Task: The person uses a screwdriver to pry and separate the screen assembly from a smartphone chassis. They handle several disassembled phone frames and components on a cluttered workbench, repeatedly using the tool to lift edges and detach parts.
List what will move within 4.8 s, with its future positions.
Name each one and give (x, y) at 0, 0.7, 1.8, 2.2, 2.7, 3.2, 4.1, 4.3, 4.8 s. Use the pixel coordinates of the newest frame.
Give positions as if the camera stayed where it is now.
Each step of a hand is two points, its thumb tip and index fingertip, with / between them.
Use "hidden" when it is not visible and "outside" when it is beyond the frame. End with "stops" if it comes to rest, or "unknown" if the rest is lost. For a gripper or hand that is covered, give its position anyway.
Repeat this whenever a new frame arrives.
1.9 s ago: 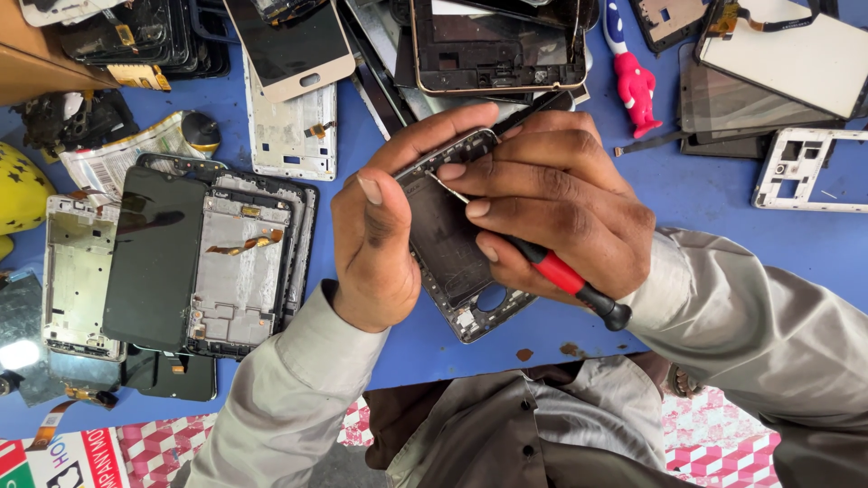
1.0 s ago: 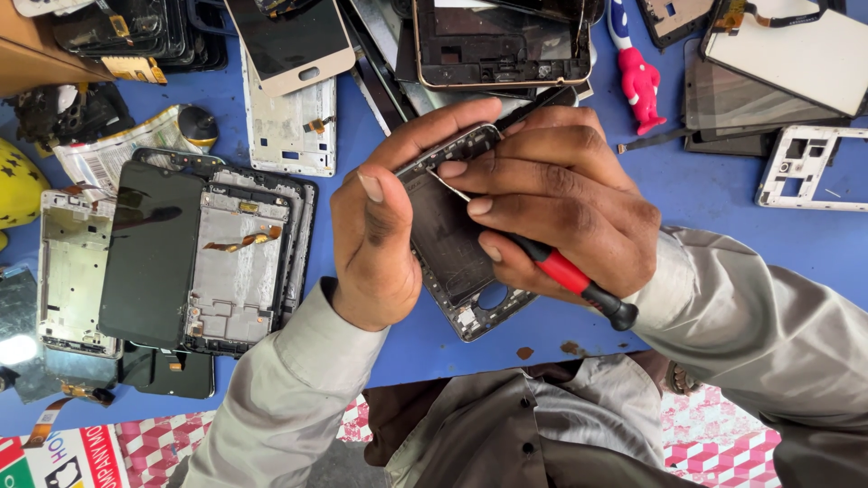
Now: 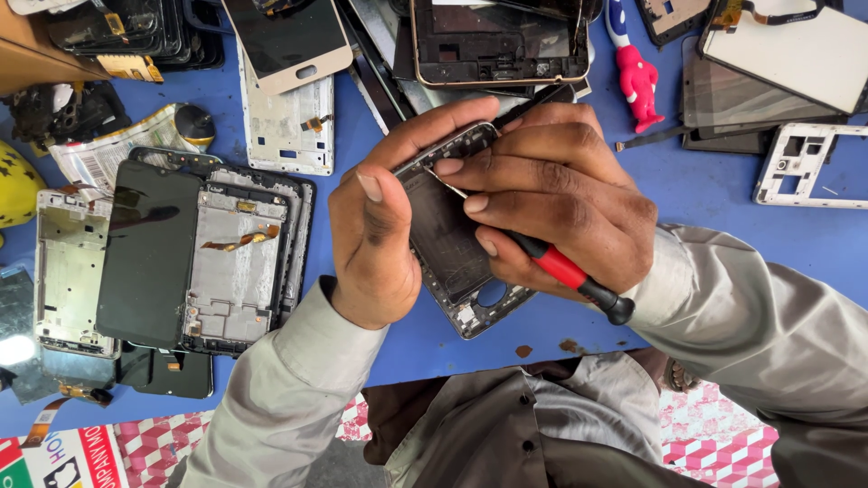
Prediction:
right hand: (468, 221)/(486, 202) (471, 226)/(487, 206) (474, 212)/(486, 197) (472, 218)/(488, 204) (470, 215)/(482, 204) (475, 211)/(488, 197) (483, 199)/(487, 191) stops

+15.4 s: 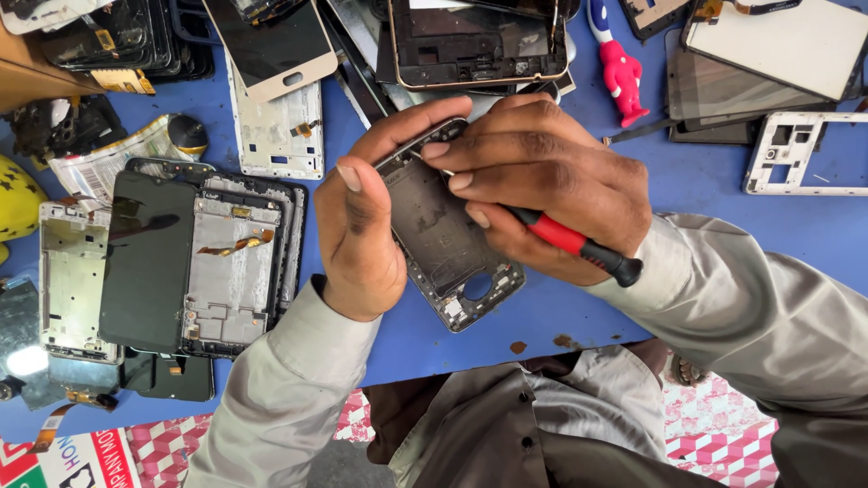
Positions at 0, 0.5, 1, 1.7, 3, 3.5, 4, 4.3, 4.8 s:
red and black screwdriver: (538, 224) (534, 227) (537, 220) (545, 216) (527, 235) (523, 240) (527, 236) (524, 240) (538, 232)
left hand: (335, 174)/(452, 122) (334, 173)/(451, 122) (335, 176)/(449, 123) (333, 173)/(449, 122) (332, 180)/(449, 122) (340, 179)/(452, 125) (337, 182)/(450, 122) (342, 181)/(455, 126) (346, 186)/(456, 123)

